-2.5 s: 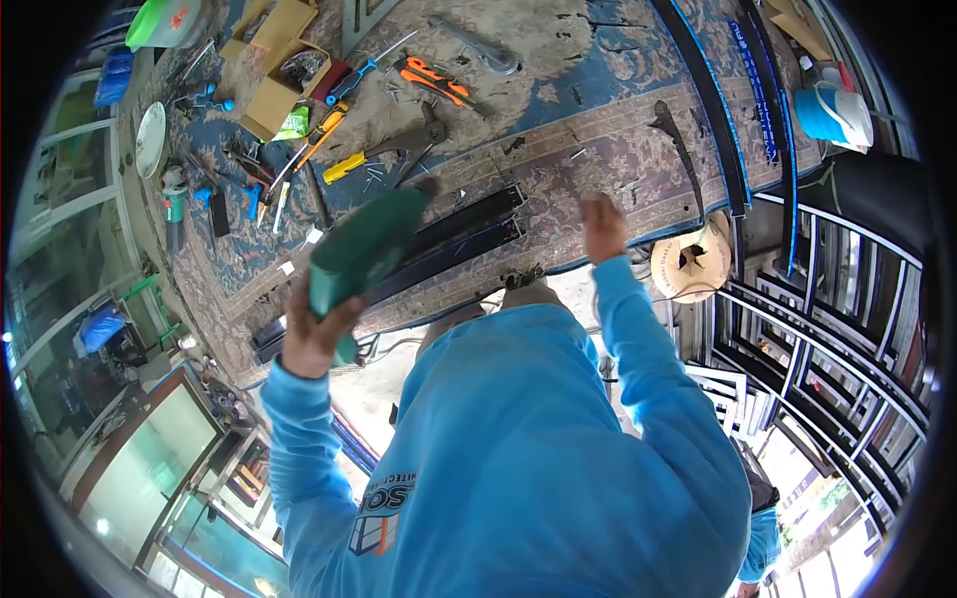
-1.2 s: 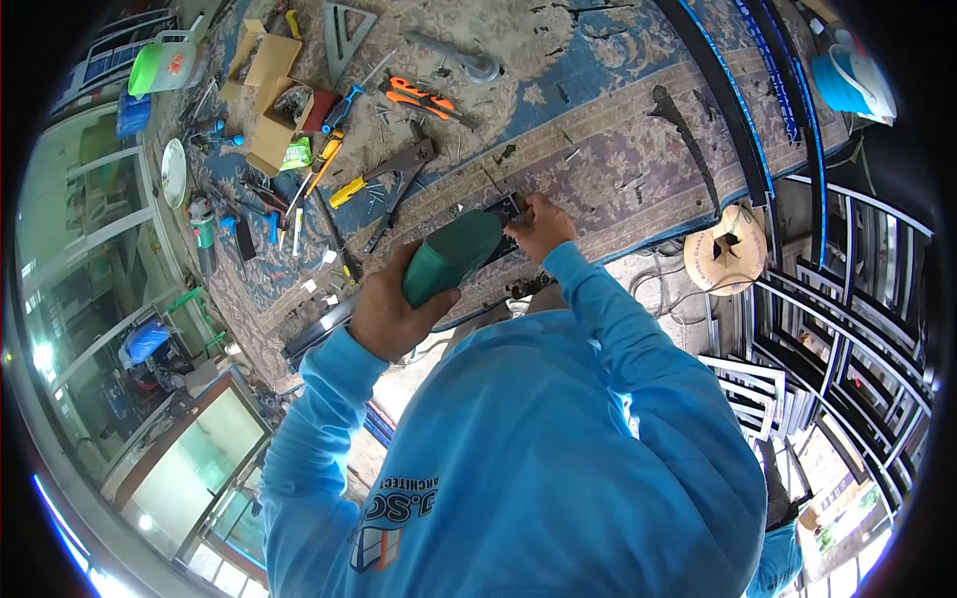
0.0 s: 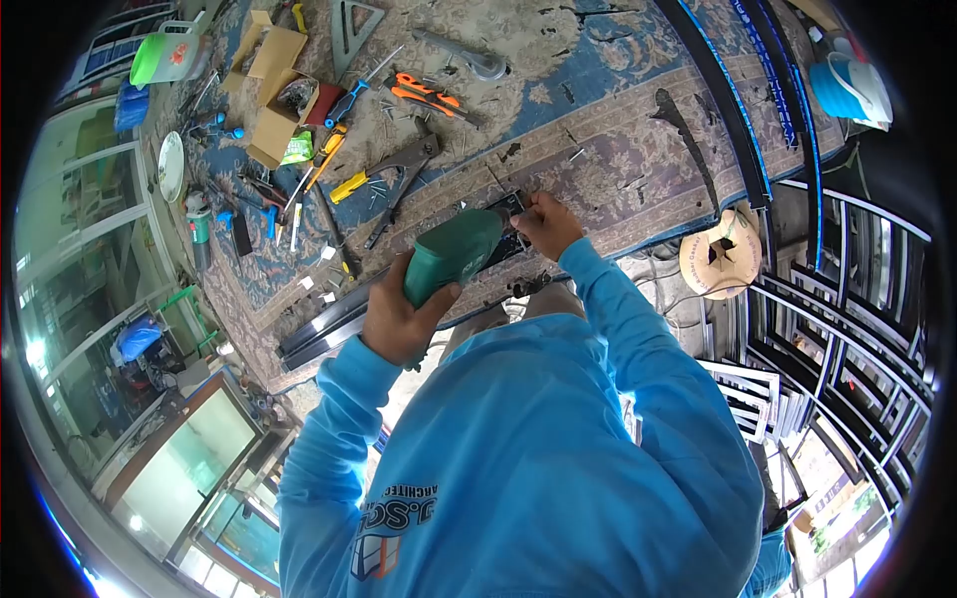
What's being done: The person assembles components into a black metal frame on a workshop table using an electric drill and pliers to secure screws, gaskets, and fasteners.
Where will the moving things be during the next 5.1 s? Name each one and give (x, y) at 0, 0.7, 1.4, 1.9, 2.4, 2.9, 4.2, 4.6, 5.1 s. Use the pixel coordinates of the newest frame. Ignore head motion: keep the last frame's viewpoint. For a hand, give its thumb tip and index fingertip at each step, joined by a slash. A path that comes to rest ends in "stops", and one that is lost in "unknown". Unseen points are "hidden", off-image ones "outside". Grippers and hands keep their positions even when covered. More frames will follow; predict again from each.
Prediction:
green electric drill: (452, 256) (453, 262) (446, 253) (457, 252) (449, 239) (273, 330) (267, 283) stops
hand riveter with yellow grips: (386, 164) (386, 164) (386, 164) (386, 164) (386, 164) (386, 164) (334, 308) (396, 304) (451, 290)
small silver rivet: hidden hidden hidden hidden hidden hidden hidden (324, 267) (409, 245)
left hand: (453, 290)/(430, 260) (457, 302)/(431, 263) (442, 289)/(426, 254) (457, 291)/(431, 254) (449, 273)/(431, 226) (256, 379)/(255, 323) (312, 329)/(299, 311) (371, 328)/(361, 294) (436, 319)/(416, 274)
right hand: (515, 221)/(528, 209) (516, 223)/(529, 207) (528, 214)/(514, 188) (522, 213)/(507, 186) (523, 216)/(511, 193) (527, 207)/(512, 177) (376, 175)/(384, 166) (314, 249)/(334, 259) (403, 224)/(421, 238)

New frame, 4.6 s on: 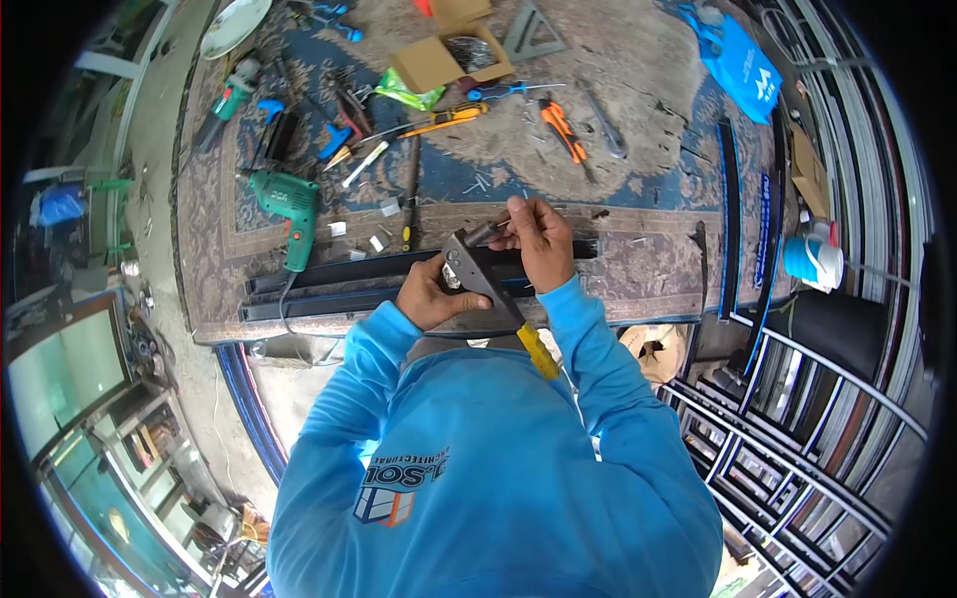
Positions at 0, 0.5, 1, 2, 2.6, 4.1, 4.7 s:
hand riveter with yellow grips: (490, 293) (552, 301) (548, 286) (559, 294) (555, 288) (539, 286) (549, 282)
small silver rivet: (502, 223) (604, 250) hidden hidden hidden hidden hidden
left hand: (484, 305)/(473, 267) (559, 319)/(547, 274) (589, 276)/(571, 254) (598, 279)/(584, 255) (573, 318)/(560, 306) (568, 323)/(553, 314) (574, 339)/(548, 330)
right hand: (516, 201)/(512, 222) (617, 234)/(608, 250) (611, 265)/(605, 269) (608, 246)/(581, 266) (604, 245)/(572, 256) (605, 239)/(567, 236) (603, 244)/(574, 255)

